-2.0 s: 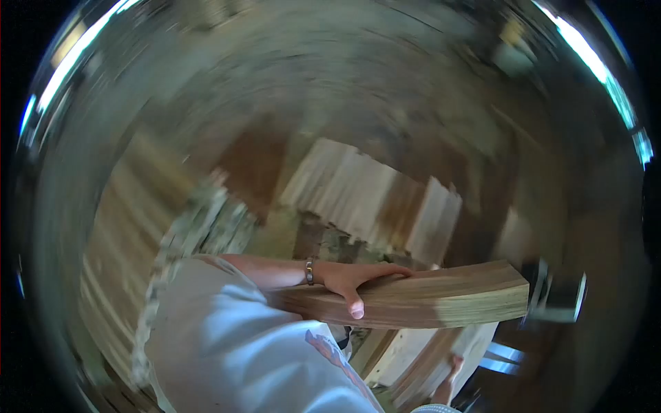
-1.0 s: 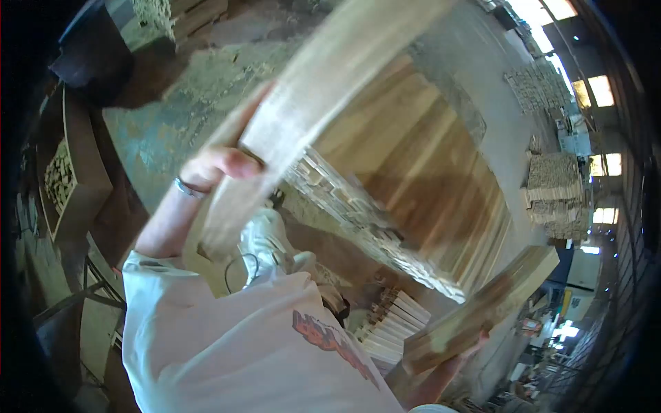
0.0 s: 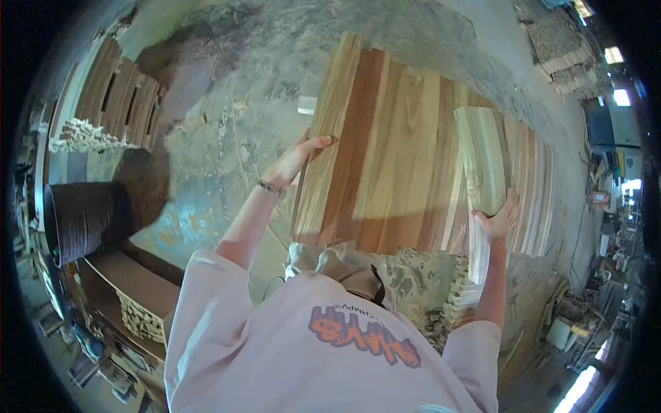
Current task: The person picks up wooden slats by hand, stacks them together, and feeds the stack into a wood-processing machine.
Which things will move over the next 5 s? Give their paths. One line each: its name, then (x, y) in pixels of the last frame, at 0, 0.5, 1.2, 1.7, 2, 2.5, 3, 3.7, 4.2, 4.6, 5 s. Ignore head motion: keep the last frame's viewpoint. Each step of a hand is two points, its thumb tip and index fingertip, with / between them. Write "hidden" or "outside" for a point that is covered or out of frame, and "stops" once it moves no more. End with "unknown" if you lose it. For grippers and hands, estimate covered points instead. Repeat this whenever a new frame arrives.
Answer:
bundle of wooden slats: (325, 139) (327, 127) (316, 157) stops
bundle of wooden slats: (483, 186) (485, 185) (506, 229) (512, 230) (504, 236) (504, 236) (504, 236) (502, 231) hidden hidden hidden
wooden slat: hidden hidden (506, 128) (536, 180) (537, 181) (537, 181) (539, 157) stops
wooden slat: hidden hidden hidden hidden (503, 196) (503, 127) (487, 111) stops
pale wooden slat: hidden hidden hidden hidden hidden hidden hidden (474, 209) (428, 127) (405, 88) (414, 86)
pale wooden slat: hidden hidden hidden hidden hidden hidden hidden (502, 246) (484, 235) (482, 173) (484, 137)
left hand: (327, 138)/(329, 133) (333, 150)/(313, 127) (490, 163)/(488, 138) (534, 183)/(539, 167) (522, 211)/(518, 195) (520, 146)/(528, 133) (509, 209)/(511, 188) (510, 233)/(505, 216) (415, 133)/(422, 110) (379, 86)/(385, 63) (358, 78)/(348, 52)
right hand: (475, 214)/(513, 189) (475, 209)/(514, 183) (504, 257)/(523, 213) (510, 228)/(521, 200) (515, 210)/(518, 192) (535, 179)/(563, 154) (520, 156)/(531, 128) (528, 208)/(527, 207) (505, 258)/(511, 238) (502, 195)/(509, 171) (498, 156)/(509, 106)

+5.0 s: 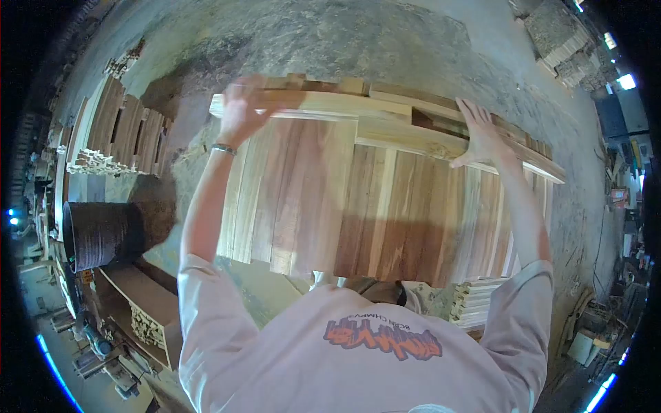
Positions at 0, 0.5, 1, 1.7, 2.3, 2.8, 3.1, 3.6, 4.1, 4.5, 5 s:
wooden slat: (522, 155) (515, 152) (565, 252) hidden hidden hidden hidden hidden hidden hidden hidden
pale wooden slat: (310, 104) (312, 103) (483, 242) (483, 242) hidden hidden hidden hidden hidden hidden hidden
pale wooden slat: (434, 142) (427, 142) (518, 246) hidden hidden hidden hidden hidden hidden hidden hidden
bundle of pale wooden slats: hidden hidden (463, 375) (463, 375) (463, 375) (463, 372) (467, 366) (474, 337) (474, 337) (472, 333) (477, 331)
left hand: (272, 108)/(261, 86) (228, 100)/(232, 106) (258, 170)/(226, 152) (518, 354)/(528, 347) (509, 357)/(513, 356) (478, 377)/(483, 374) (484, 369)/(488, 368) (497, 331)/(503, 327) (482, 337)/(472, 349) (481, 332)/(472, 346) (490, 335)/(485, 336)
right hand: (456, 162)/(459, 99) (459, 162)/(456, 99) (457, 325)/(491, 298) (478, 369)/(476, 366) (455, 381)/(438, 387) (441, 385)/(431, 380) (445, 381)/(434, 377) (458, 357)/(443, 359) (449, 369)/(442, 383) (452, 370)/(442, 383) (467, 364)/(460, 376)

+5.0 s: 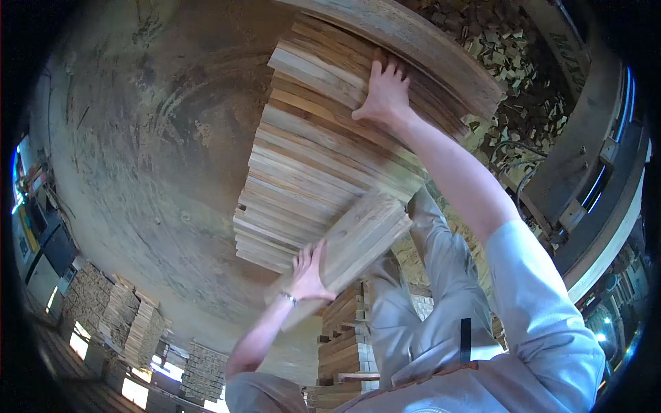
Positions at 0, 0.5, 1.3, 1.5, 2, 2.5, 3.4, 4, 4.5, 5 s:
bundle of pale wooden slats: (341, 253) (340, 326) (425, 402) (582, 313) (586, 197) (577, 197) stops
bundle of brown-streaked wooden slats: (367, 88) (344, 203) (604, 264) (589, 284) (592, 317) (580, 297) (581, 299) (581, 296) (588, 293) (591, 292)
left hand: (333, 296)/(320, 241) (348, 384)/(312, 346) outside unknown
right hand: (361, 118)/(386, 63) (358, 276)/(371, 174) (590, 297)/(631, 261) (577, 307)/(617, 268) (573, 341)/(581, 334) (568, 305)/(562, 294) (587, 290)/(583, 279) (589, 285)/(583, 277) (599, 282)/(590, 273) (603, 281)/(596, 276)

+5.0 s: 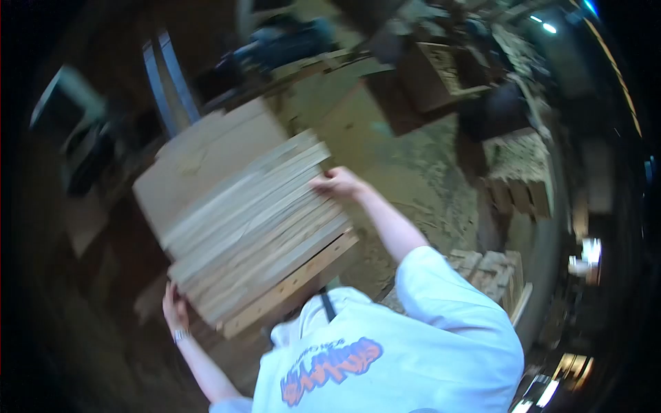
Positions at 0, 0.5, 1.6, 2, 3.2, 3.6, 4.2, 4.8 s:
bundle of pale wooden slats: (248, 204) (238, 195) (237, 198) (232, 198) (227, 193) (224, 190) (221, 189) (225, 195)
bundle of brown-streaked wooden slats: (263, 258) (248, 255) stops
left hand: (169, 286)/(175, 278) (164, 269)/(168, 263) (149, 247)/(157, 244) (146, 242)/(151, 240) (171, 282)/(170, 274) (176, 284)/(177, 279) (194, 310)/(186, 304) (223, 187)/(205, 177)
right hand: (312, 181)/(314, 183) (307, 170)/(311, 173) (298, 132)/(293, 140) (288, 138)/(289, 142) (311, 175)/(307, 175) (311, 174)/(307, 173) (326, 199)/(327, 193) (255, 279)/(251, 260)

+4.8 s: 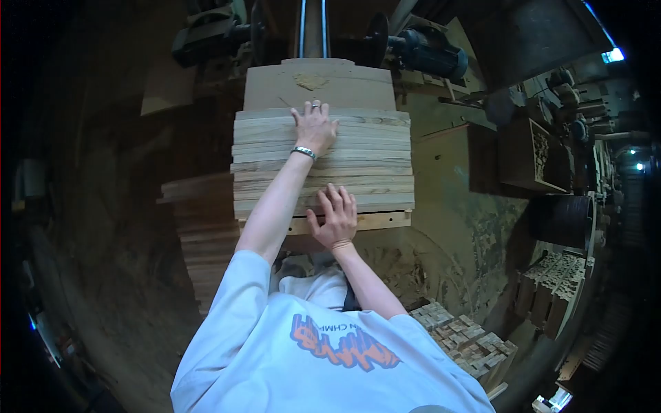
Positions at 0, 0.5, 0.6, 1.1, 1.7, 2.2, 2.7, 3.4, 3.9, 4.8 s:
bundle of pale wooden slats: (322, 136) (321, 147) (325, 146) (321, 149) (300, 124) (311, 145) (338, 268) (346, 304) (350, 298) outside
bundle of brown-streaked wooden slats: (323, 188) (329, 195) (331, 194) (329, 195) (311, 165) (322, 192) (345, 295) (353, 331) (357, 331) (343, 279)
sliding saw table with wooden fence: (322, 147) (323, 157) (325, 156) (324, 159) (307, 135) (316, 160) (338, 264) (348, 298) stops
left hand: (333, 123)/(323, 106) (328, 111)/(317, 97) (327, 109)/(315, 97) (320, 109)/(311, 94) (311, 85)/(304, 70) (320, 114)/(310, 104) (320, 293)/(312, 282) (286, 321)/(282, 315) (338, 310)/(352, 285) outside
right hand: (312, 210)/(322, 192) (316, 215)/(326, 195) (317, 215)/(327, 195) (315, 216)/(325, 196) (309, 182)/(320, 157) (312, 217)/(328, 188) (338, 306)/(361, 286) (405, 275)/(416, 271) (359, 350)/(361, 326) (366, 298)/(345, 283)

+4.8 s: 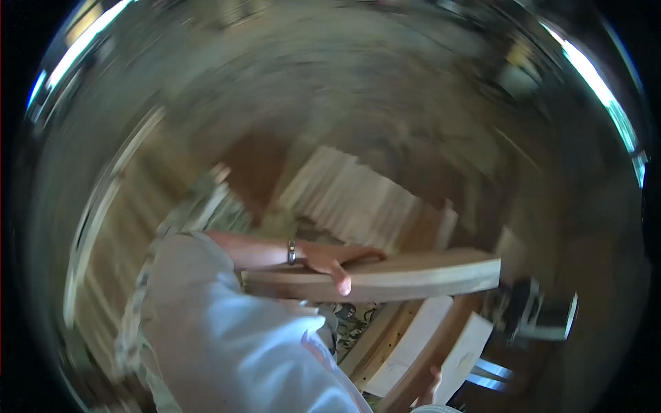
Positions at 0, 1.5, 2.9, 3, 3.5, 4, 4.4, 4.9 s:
bundle of pale wooden slats: (377, 277) (110, 337) stops
bundle of brown-streaked wooden slats: (444, 356) (157, 225) (144, 213) stops
wooden slat: hidden hidden (169, 230) (169, 230) (201, 235) (184, 232) (184, 232) (167, 245)
wooden slat: hidden hidden hidden hidden (143, 220) (131, 254) (133, 296) (138, 292)
left hand: (345, 293)/(383, 261) (113, 367)/(92, 331) (102, 364)/(99, 365) (102, 336)/(97, 334) (121, 283)/(118, 284) (93, 308)/(95, 309) (103, 341)/(98, 339) (136, 358)/(105, 328)
right hand: (432, 368)/(435, 354) (179, 221)/(136, 201) (157, 261)/(147, 228) (193, 180)/(207, 143) (226, 142)/(247, 129) (167, 191)/(189, 171) (146, 256)/(153, 226) (164, 304)/(118, 270)

